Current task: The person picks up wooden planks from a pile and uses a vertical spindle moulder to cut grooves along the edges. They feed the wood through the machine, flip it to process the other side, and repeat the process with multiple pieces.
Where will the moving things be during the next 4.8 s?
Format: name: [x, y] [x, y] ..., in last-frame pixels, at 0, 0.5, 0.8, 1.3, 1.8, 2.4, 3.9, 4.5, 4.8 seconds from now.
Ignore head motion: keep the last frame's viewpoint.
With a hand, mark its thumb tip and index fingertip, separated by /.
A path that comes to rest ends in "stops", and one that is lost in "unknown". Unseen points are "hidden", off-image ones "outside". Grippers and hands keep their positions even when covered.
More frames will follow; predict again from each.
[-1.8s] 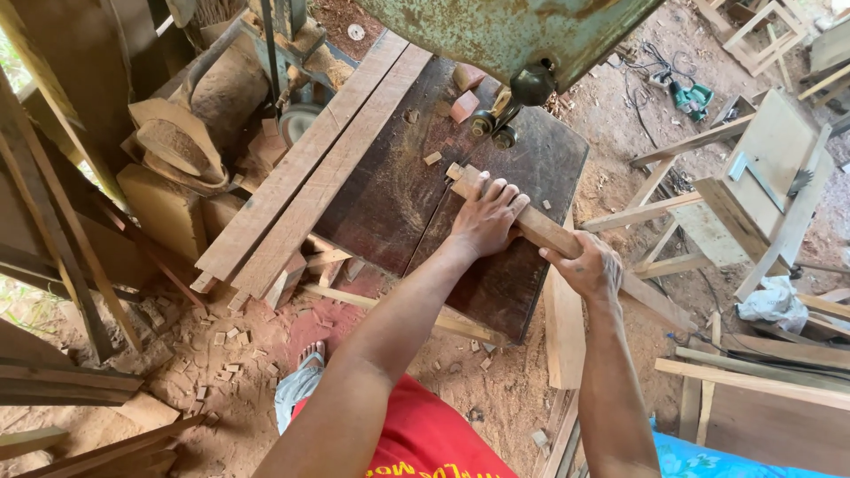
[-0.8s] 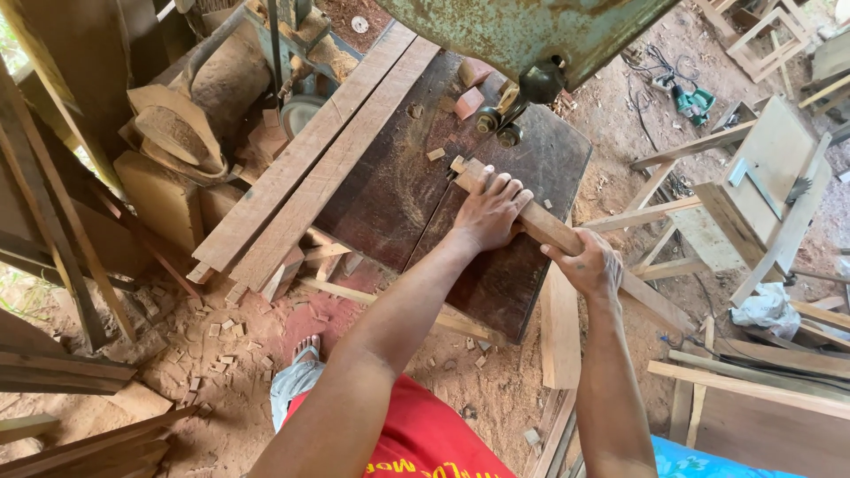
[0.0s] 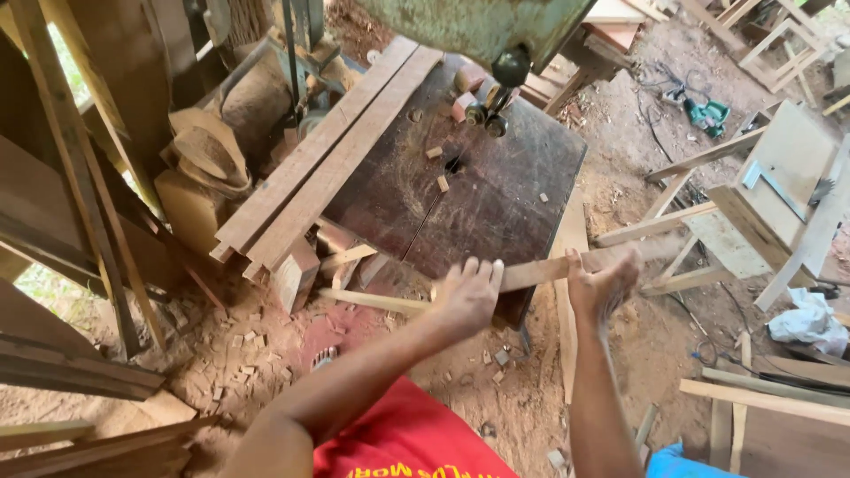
wooden plank with tenoned ends: [551, 270] [555, 291] [564, 322] [552, 310] [547, 266] [554, 256] [551, 245] stops
left hand: [498, 306]/[500, 260] [464, 229]/[451, 223] [448, 198]/[432, 190] [405, 348]/[395, 336] [504, 254]/[507, 210] [507, 238]/[511, 204] [510, 230]/[512, 195] stops
right hand: [571, 252]/[602, 245] [548, 284]/[565, 264] [548, 335]/[576, 306] [552, 330]/[557, 295] [546, 283]/[543, 250] [519, 257]/[551, 238] [521, 250]/[550, 232] stops

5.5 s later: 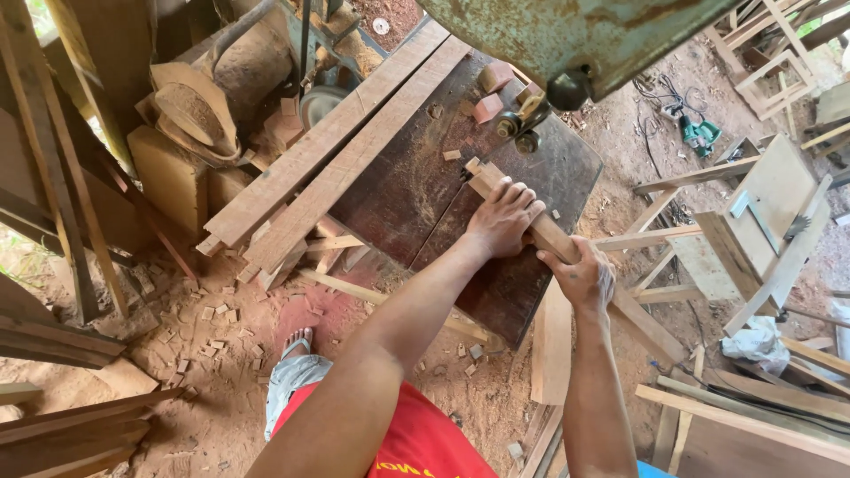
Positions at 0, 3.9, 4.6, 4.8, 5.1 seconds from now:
left hand: [526, 233]/[539, 201] outside outside outside outside
right hand: [538, 255]/[573, 240] [326, 469]/[314, 447] [416, 477]/[414, 457] [398, 435]/[400, 407] [342, 310]/[334, 299]

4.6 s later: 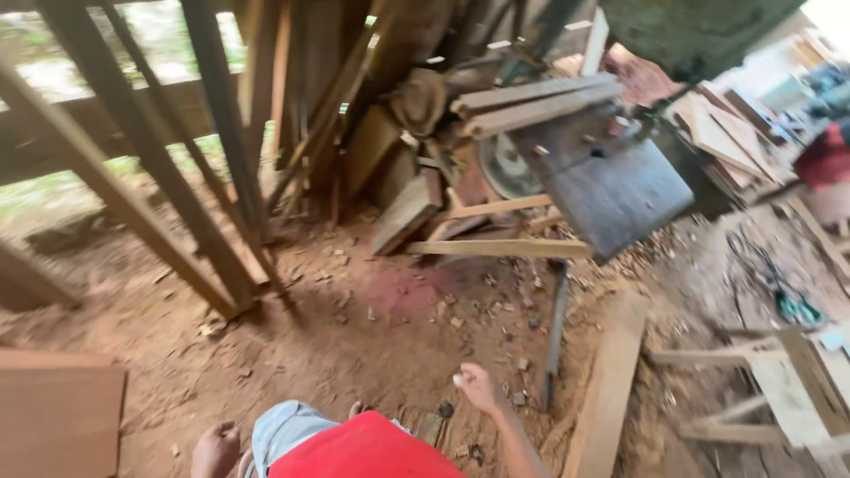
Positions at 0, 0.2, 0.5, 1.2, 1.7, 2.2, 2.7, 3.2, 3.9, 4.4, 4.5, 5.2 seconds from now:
wooden plank with tenoned ends: [545, 109] [545, 109] [545, 109] [538, 228] [587, 313] [629, 293] [632, 285] [636, 280] stops
left hand: [245, 416]/[242, 412] [283, 408]/[276, 403] [298, 353]/[290, 354] [461, 198]/[459, 190] [590, 252]/[610, 224] [606, 248]/[621, 221] [608, 240]/[622, 217] [611, 233]/[627, 209] stops
right hand: [460, 370]/[462, 361] [477, 301]/[482, 292] [507, 159]/[492, 168] [532, 282]/[512, 286] [631, 416]/[622, 414] [618, 265]/[648, 249] [617, 253]/[645, 242] [618, 247]/[645, 234] stops

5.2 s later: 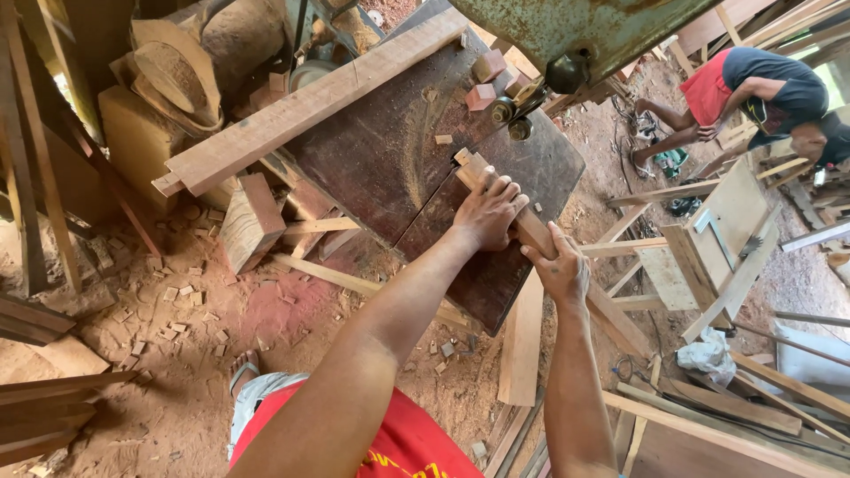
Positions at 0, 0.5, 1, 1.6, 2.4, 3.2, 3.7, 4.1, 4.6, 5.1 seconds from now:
wooden plank with tenoned ends: [551, 250] [549, 250] [549, 250] [549, 250] [551, 251] [528, 269] [543, 313] [539, 321] [542, 284] [544, 268]
left hand: [508, 233]/[522, 195] [508, 238]/[521, 195] [509, 236]/[521, 195] [509, 237]/[521, 194] [510, 234]/[527, 194] [460, 349]/[459, 327] [435, 186]/[422, 176] [430, 195]/[419, 177] [512, 263]/[526, 219] [512, 251]/[524, 212]
right hand: [522, 249]/[552, 222] [520, 252]/[551, 223] [521, 250]/[552, 222] [520, 250]/[551, 222] [523, 251]/[553, 224] [526, 257]/[569, 258] [539, 368]/[567, 328] [537, 345]/[541, 305] [523, 289]/[548, 259] [519, 268]/[548, 242]

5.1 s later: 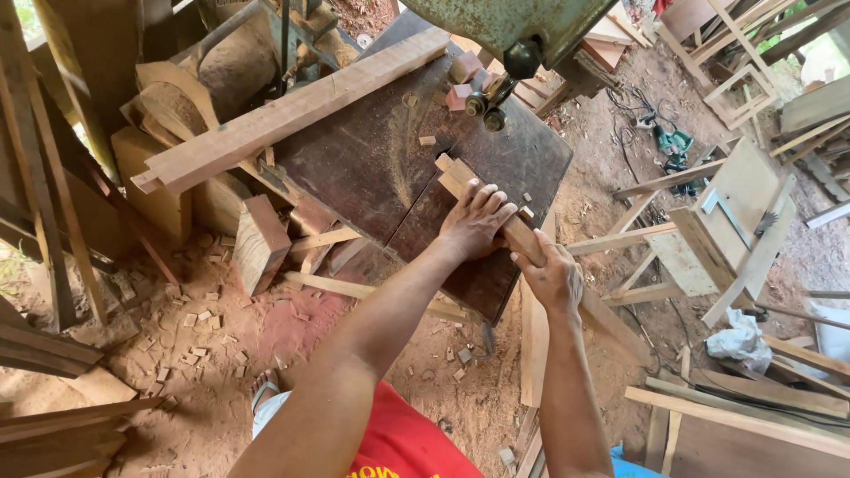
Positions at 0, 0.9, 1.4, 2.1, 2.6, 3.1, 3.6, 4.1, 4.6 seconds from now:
wooden plank with tenoned ends: [538, 255] [539, 249] [538, 248] [539, 246] [539, 246] [538, 243] [539, 245] [552, 277] [510, 332]
wooden plank with tenoned ends: [297, 110] [297, 110] [297, 110] [297, 110] [297, 110] [297, 110] [297, 110] [297, 110] [333, 108]
left hand: [506, 242]/[513, 203] [507, 236]/[511, 199] [506, 232]/[510, 197] [506, 229]/[511, 196] [505, 230]/[510, 194] [504, 228]/[510, 193] [505, 225]/[511, 193] [460, 256]/[467, 246] [285, 194]/[257, 180]
right hand: [514, 257]/[539, 230] [513, 250]/[539, 224] [512, 250]/[537, 223] [513, 248]/[538, 221] [512, 248]/[538, 221] [512, 246]/[536, 219] [513, 246]/[538, 220] [529, 281]/[550, 252] [514, 367]/[529, 340]

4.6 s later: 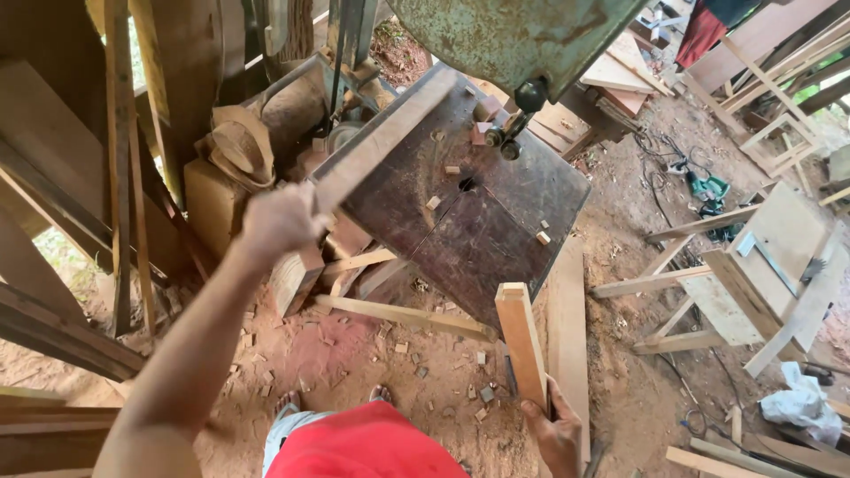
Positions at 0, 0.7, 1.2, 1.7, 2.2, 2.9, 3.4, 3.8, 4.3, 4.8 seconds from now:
wooden plank with tenoned ends: [527, 365] [357, 321] [198, 365] [167, 358] [284, 299] [126, 300] [328, 215] [354, 201] stops
wooden plank with tenoned ends: [372, 150] [402, 232] [404, 236] [502, 281] [508, 288] [528, 306] [538, 309] [552, 299] [558, 292] [545, 276]
left hand: [327, 220]/[305, 208] [395, 350]/[394, 330] [147, 364]/[172, 315] [76, 359]/[88, 304] [306, 343]/[276, 315] outside [288, 250]/[253, 226] [349, 277]/[319, 254] [493, 265]/[512, 237] [497, 252]/[509, 225]
right hand: [530, 400]/[546, 374] [427, 386]/[439, 323] [395, 363]/[425, 298] [568, 400]/[571, 359] [444, 251]/[474, 221] [489, 277]/[507, 256] [492, 280]/[507, 259] [489, 274]/[502, 252] [504, 269]/[512, 248] [502, 262]/[519, 233]

